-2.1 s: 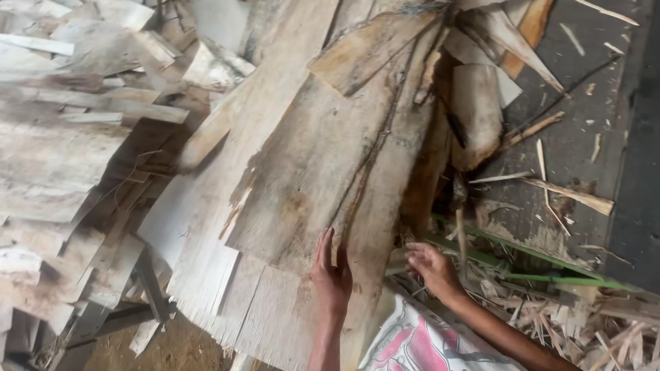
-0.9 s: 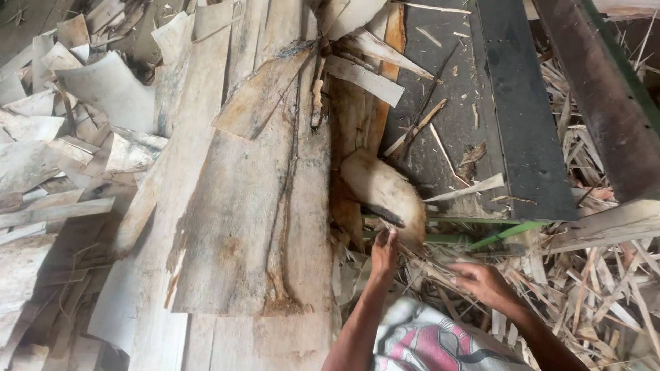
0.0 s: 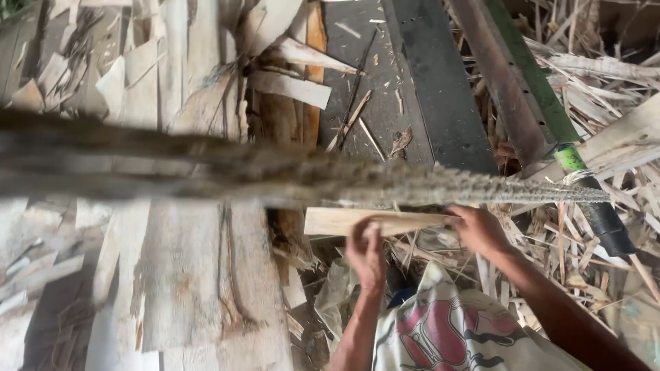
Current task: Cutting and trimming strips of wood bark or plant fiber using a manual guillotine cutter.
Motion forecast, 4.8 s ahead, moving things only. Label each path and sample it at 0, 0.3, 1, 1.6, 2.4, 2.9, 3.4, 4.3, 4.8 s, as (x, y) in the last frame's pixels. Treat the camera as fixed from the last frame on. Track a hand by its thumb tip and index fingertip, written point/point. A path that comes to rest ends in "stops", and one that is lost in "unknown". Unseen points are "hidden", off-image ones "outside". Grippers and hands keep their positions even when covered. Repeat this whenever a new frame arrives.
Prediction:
small pale wood veneer piece: (371, 221) (397, 193) (407, 159) (433, 116) (418, 68) (450, 93) (454, 84) (414, 99) (448, 98)
green guillotine blade arm with black handle: (521, 88) (521, 88) (521, 88) (528, 44) (506, 59) (504, 58) (497, 78) (495, 58) (502, 54)
left hand: (376, 226)/(369, 217) (317, 176)/(296, 168) (350, 184)/(351, 191) (382, 138)/(381, 141) (385, 120)/(380, 114) (434, 147)/(431, 140) (447, 145)/(444, 139) (429, 143)/(416, 141) (423, 148)/(426, 152)
right hand: (452, 215)/(447, 206) (460, 227)/(455, 223) (608, 186)/(567, 190) (597, 206)/(595, 156) (539, 210)/(554, 203) (533, 209)/(547, 196) (535, 216)/(532, 209) (532, 219)/(545, 206) (537, 219)/(546, 208)

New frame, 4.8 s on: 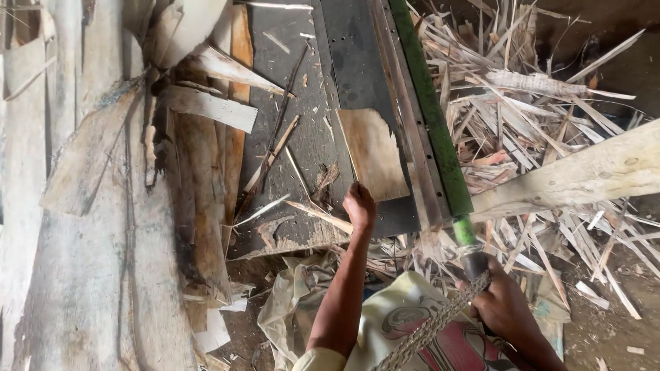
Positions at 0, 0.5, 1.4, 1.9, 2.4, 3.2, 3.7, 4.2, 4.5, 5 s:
small pale wood veneer piece: (373, 155) (385, 140) (341, 169) (302, 250) hidden hidden hidden hidden hidden hidden
green guillotine blade arm with black handle: (428, 113) (423, 112) (414, 123) hidden hidden hidden hidden hidden hidden (132, 211)
long veneer sheet with notched end: (88, 232) (88, 232) (88, 232) (88, 232) (88, 232) (88, 232) (90, 261) (121, 245) (163, 206) (214, 171)
left hand: (360, 184)/(364, 188) (376, 169)/(371, 158) (340, 207)/(333, 191) (294, 287)/(292, 264) outside outside outside outside/(141, 370) (209, 354)/(197, 344) (226, 347)/(203, 323)

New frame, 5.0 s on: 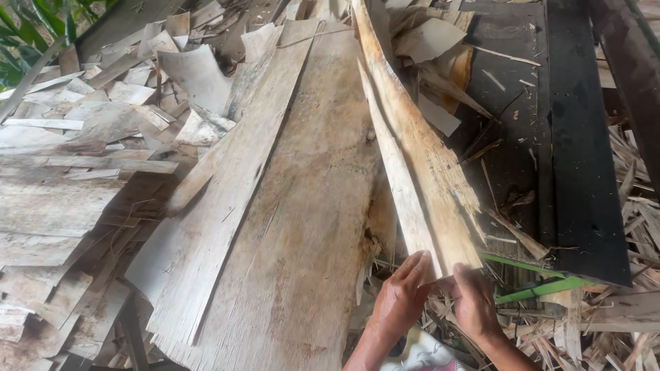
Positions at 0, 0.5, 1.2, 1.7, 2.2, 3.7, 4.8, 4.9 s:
green guillotine blade arm with black handle: (631, 77) (631, 77) (631, 77) (631, 77) (631, 77) (631, 77) outside outside
long veneer sheet with notched end: (428, 160) (456, 171) (484, 185) (534, 191) (513, 180) (535, 185) (547, 191) (549, 192)
long forked veneer sheet with knot hole: (397, 170) (386, 188) (398, 171) (332, 181) (305, 171) (292, 152) stops
left hand: (430, 285)/(426, 253) (380, 275)/(363, 252) (382, 271)/(371, 261) (285, 278)/(287, 277) (342, 268)/(327, 251) (542, 293)/(531, 263) (525, 333)/(523, 302) (526, 319)/(523, 299)
right hand: (459, 266)/(449, 282) (525, 250)/(522, 271) (548, 285)/(563, 285) (647, 312)/(643, 310) (563, 285)/(572, 279) (579, 352)/(565, 336) outside outside

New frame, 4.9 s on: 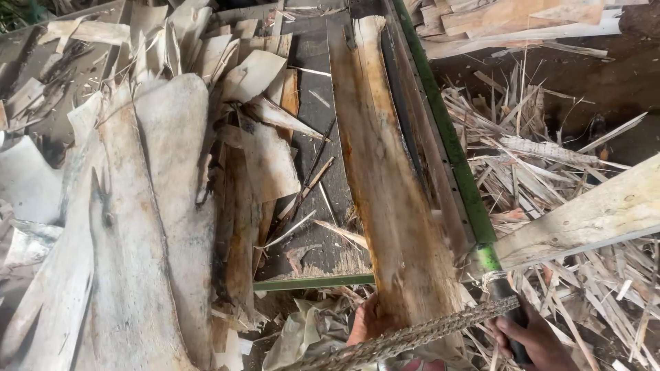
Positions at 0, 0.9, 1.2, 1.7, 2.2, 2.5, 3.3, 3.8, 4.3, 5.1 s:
green guillotine blade arm with black handle: (445, 144) (445, 135) (434, 136) (434, 137) (434, 147) (433, 147) (460, 152) (453, 139) stops
long veneer sheet with notched end: (390, 185) (392, 179) (391, 170) (388, 143) (388, 149) (384, 147) (378, 170) (374, 162) (398, 174) (392, 176)
left hand: (389, 311)/(389, 290) (400, 306)/(395, 283) (400, 304)/(398, 281) (396, 249)/(393, 229) (396, 248)/(391, 230) (395, 250)/(391, 231) (405, 290)/(377, 262) (426, 268)/(390, 238) (404, 259)/(413, 232) (394, 308)/(387, 278)
right hand: (509, 312)/(496, 299) (502, 313)/(500, 286) (475, 315)/(486, 289) (477, 310)/(486, 290) (483, 318)/(488, 301) (474, 318)/(482, 298) (510, 317)/(499, 299) (411, 311)/(413, 291) (405, 337)/(407, 296) (507, 312)/(485, 301)

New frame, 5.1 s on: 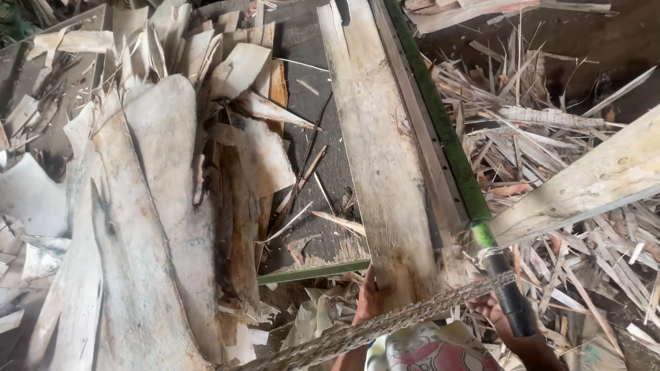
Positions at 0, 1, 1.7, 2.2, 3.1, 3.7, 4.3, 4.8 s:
green guillotine blade arm with black handle: (438, 124) (427, 134) (425, 139) (441, 161) (412, 124) stops
long veneer sheet with notched end: (384, 160) (383, 165) (383, 149) (380, 173) (367, 153) (375, 147) (374, 159) (281, 193)
left hand: (393, 287)/(384, 260) (395, 285)/(382, 253) (392, 256)/(380, 230) (374, 246)/(375, 239) (367, 259)/(368, 252) (384, 239)/(385, 234) (378, 226)/(379, 215) (303, 260)/(294, 241)
right hand: (502, 284)/(481, 276) (473, 296)/(481, 270) (470, 292)/(477, 274) (499, 304)/(483, 284) (464, 323)/(471, 329) (441, 293)/(436, 290) (443, 312)/(441, 306) (412, 293)/(406, 281)

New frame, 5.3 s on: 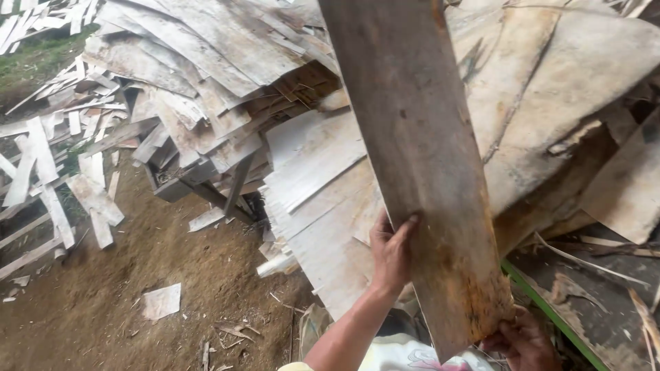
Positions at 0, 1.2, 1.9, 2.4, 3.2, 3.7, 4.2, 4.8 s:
long veneer sheet with notched end: (418, 155) (284, 57) (284, 57) (284, 57) (284, 57) hidden hidden hidden
long forked veneer sheet with knot hole: (500, 93) (462, 168) (634, 255) (629, 297) (555, 244) (563, 251) (572, 189) (563, 209)
left hand: (414, 220)/(415, 208) (381, 231)/(378, 217) (509, 309)/(515, 284) (469, 291)/(478, 274) (423, 253)/(432, 241) (452, 243)/(485, 244) (489, 166)/(499, 163) (547, 227)/(545, 230)
right hand: (512, 332)/(507, 314) (441, 270)/(442, 261) outside/(577, 367) (513, 362)/(527, 366) (558, 293)/(548, 286) (554, 265)/(546, 259) outside outside

